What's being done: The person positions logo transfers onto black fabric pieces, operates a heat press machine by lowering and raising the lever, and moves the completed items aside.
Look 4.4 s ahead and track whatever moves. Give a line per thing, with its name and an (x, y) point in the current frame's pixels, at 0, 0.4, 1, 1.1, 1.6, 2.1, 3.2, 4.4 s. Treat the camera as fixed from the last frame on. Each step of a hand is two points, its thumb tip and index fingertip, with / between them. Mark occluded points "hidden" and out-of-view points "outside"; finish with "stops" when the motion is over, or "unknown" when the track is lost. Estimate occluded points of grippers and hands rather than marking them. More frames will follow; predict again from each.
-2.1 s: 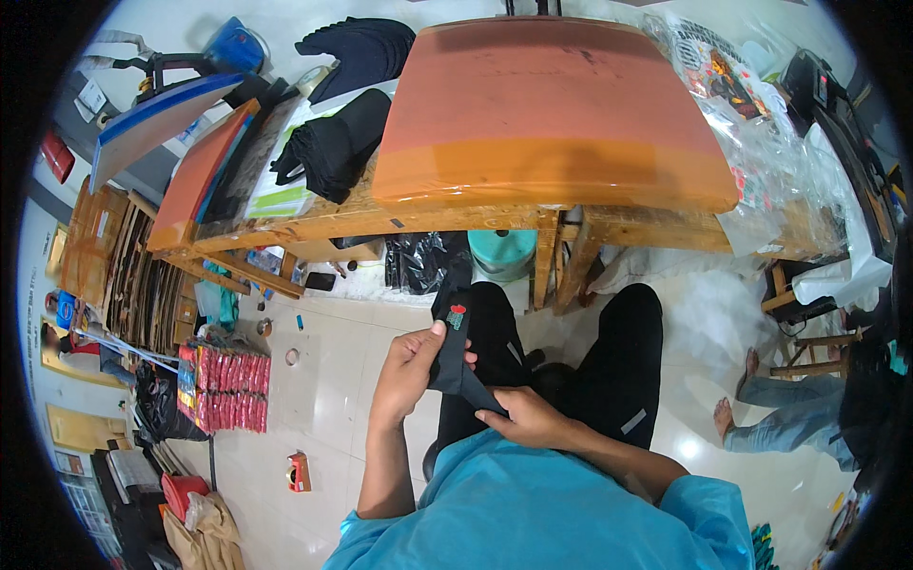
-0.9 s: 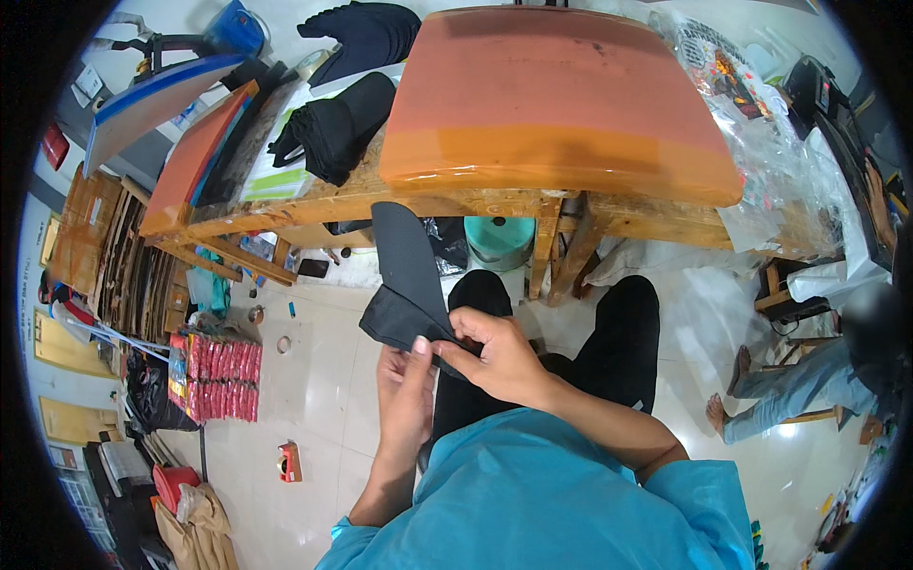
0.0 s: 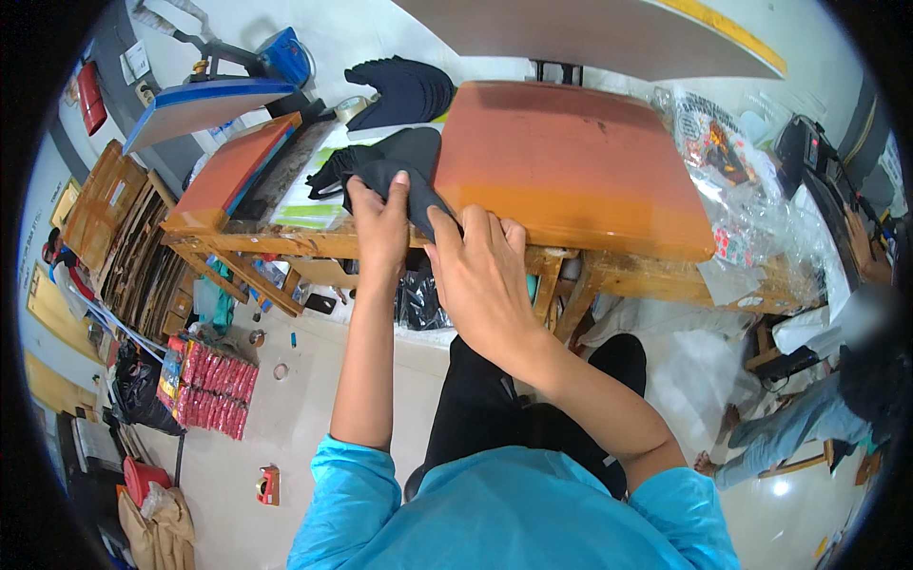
black fabric cap visor piece: (408, 171) (415, 162) (424, 159) (420, 166) (424, 167) (434, 166) (404, 178) (387, 187)
left hand: (401, 175)/(385, 175) (420, 167)/(397, 167) (424, 178)/(393, 175) (425, 191)/(393, 177) (461, 226)/(419, 171) (461, 237)/(418, 173) (424, 230)/(386, 172) (409, 237)/(369, 181)
right hand: (435, 257)/(436, 217) (464, 238)/(461, 213) (466, 238)/(450, 214) (466, 241)/(446, 212) (460, 249)/(456, 214) (463, 262)/(469, 228) (812, 294)/(815, 285) (775, 254)/(776, 243)

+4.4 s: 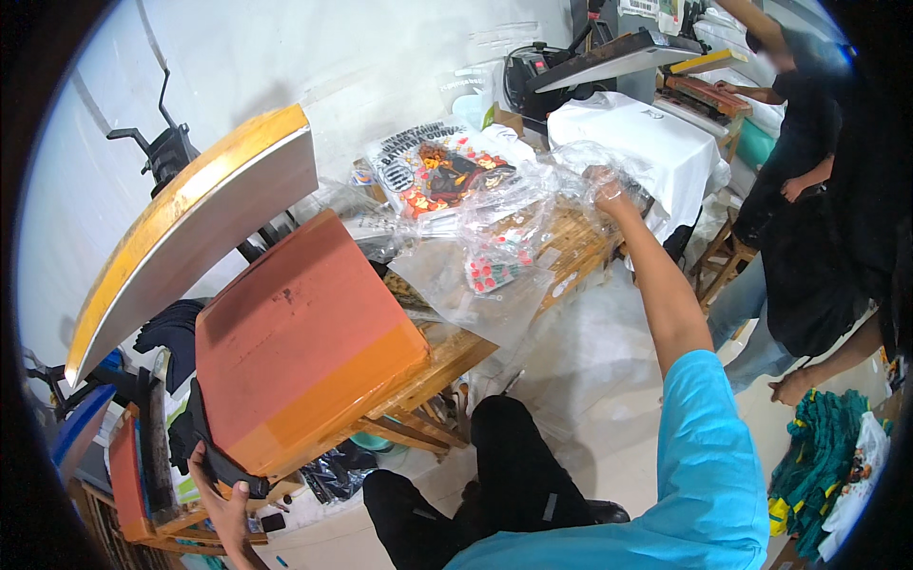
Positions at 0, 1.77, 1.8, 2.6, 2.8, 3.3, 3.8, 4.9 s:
black fabric cap visor piece: (210, 446) (214, 435) (215, 436) (223, 428) (220, 427) (210, 418) (219, 423) (219, 424)
small logo transfer: hidden (502, 291) (502, 292) (431, 392) (304, 433) (258, 432) (253, 428) (247, 438)
left hand: (244, 477)/(201, 443) (256, 466)/(211, 429) (255, 466)/(211, 429) (269, 460)/(215, 424) (271, 458)/(215, 427) (281, 455)/(221, 423) stops
right hand: (591, 186)/(586, 175) (526, 282)/(520, 269) (528, 283)/(521, 270) (420, 398)/(390, 372) (279, 437)/(260, 432) (235, 442)/(214, 449) (260, 452)/(218, 432) (255, 456)/(217, 439)

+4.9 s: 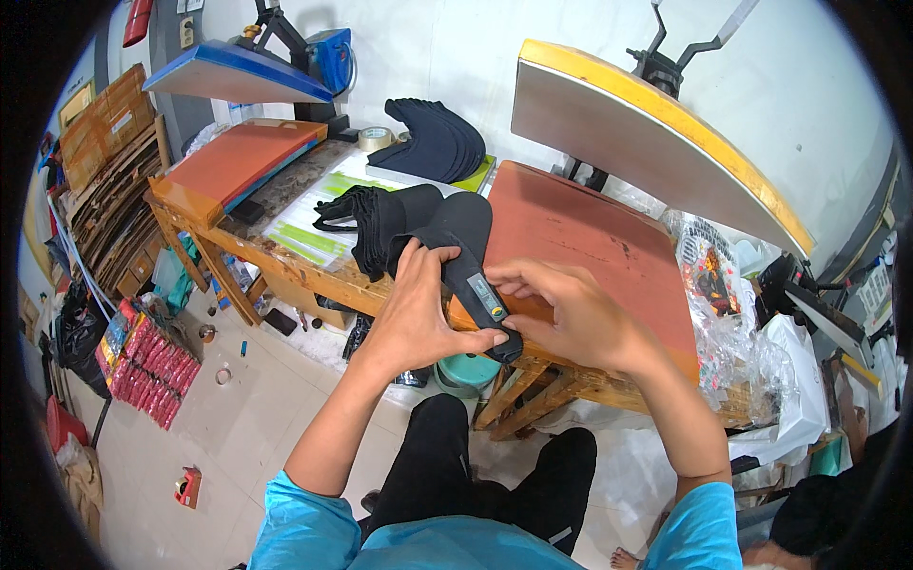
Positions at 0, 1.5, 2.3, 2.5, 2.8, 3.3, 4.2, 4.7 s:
right hand: (509, 324)/(494, 275) (508, 339)/(506, 294) (702, 189)/(687, 124) (533, 276)/(506, 236) (491, 276)/(452, 250) (490, 281)/(455, 258) (494, 284)/(460, 253) (514, 316)/(495, 277)

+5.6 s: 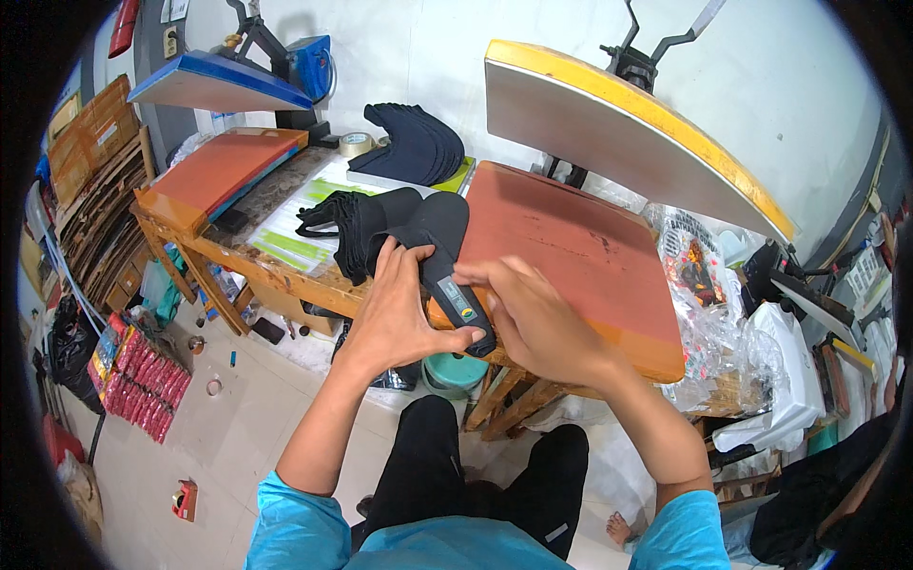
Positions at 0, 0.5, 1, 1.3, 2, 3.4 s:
right hand: (492, 312)/(469, 272) (470, 298)/(442, 256) (467, 289)/(434, 255) (471, 288)/(434, 256) (541, 322)/(507, 284) (509, 327)/(492, 291)

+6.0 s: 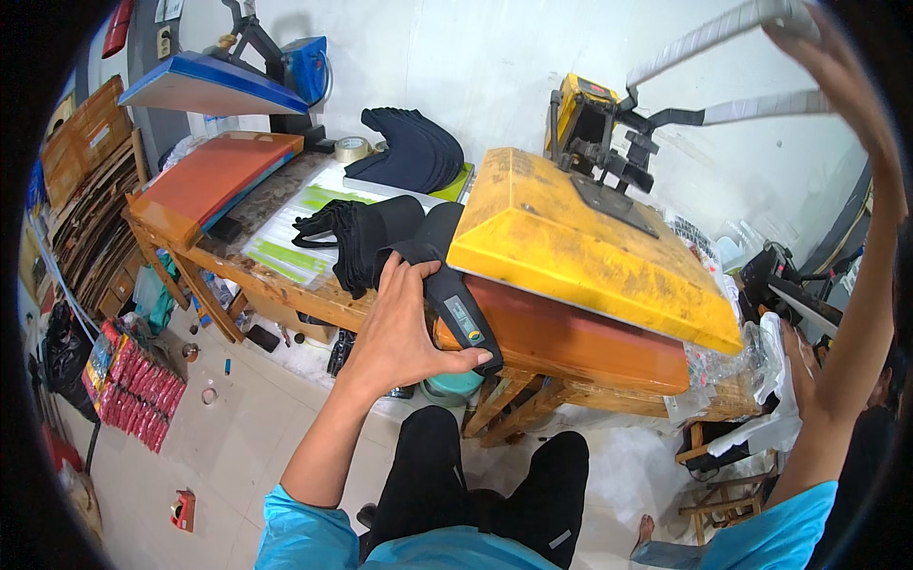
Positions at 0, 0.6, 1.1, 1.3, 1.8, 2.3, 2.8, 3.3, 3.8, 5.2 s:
black fabric cap visor piece: (437, 265) (431, 255) (426, 256) (425, 257) (426, 252) (432, 301) stops
yellow heat press lid with lever: (588, 245) (566, 264) (562, 267) (562, 267) (558, 267) (567, 276) (578, 314) (640, 306) (633, 298) (634, 302)
left hand: (475, 358)/(427, 268) (475, 358)/(422, 270) (474, 357)/(421, 269) (474, 357)/(421, 267) (470, 370)/(422, 271) (692, 263)/(696, 220) (727, 247)/(717, 256) (658, 243)/(654, 251) (633, 229)/(642, 231) (635, 230)/(643, 236)
right hand: (789, 43)/(789, 22) (751, 214)/(764, 206) (733, 249)/(751, 238) (731, 249)/(748, 238) (706, 280)/(725, 259) (704, 273)/(725, 213) (654, 284)/(669, 285) (617, 294)/(623, 289) (609, 281)/(615, 289) (613, 282)/(616, 291)

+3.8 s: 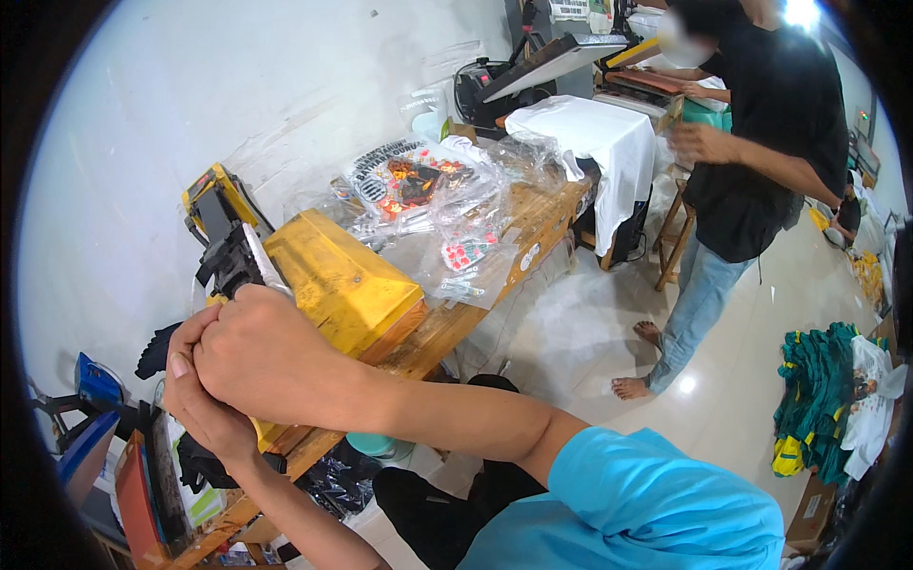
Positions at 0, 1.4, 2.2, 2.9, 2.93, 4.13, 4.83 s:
yellow heat press lid with lever: (325, 296) (325, 299) (323, 298) (321, 296) (321, 296) (318, 301) (224, 389)
left hand: (171, 356)/(209, 313) (173, 355)/(210, 316) (173, 357)/(211, 316) (173, 357)/(212, 315) (174, 357)/(212, 316) (176, 360)/(209, 316) (282, 496)/(235, 495)
right hand: (227, 367)/(238, 363) (227, 366)/(238, 365) (225, 366)/(239, 364) (224, 366)/(240, 365) (224, 366)/(239, 364) (228, 366)/(239, 362) (242, 349)/(244, 346)

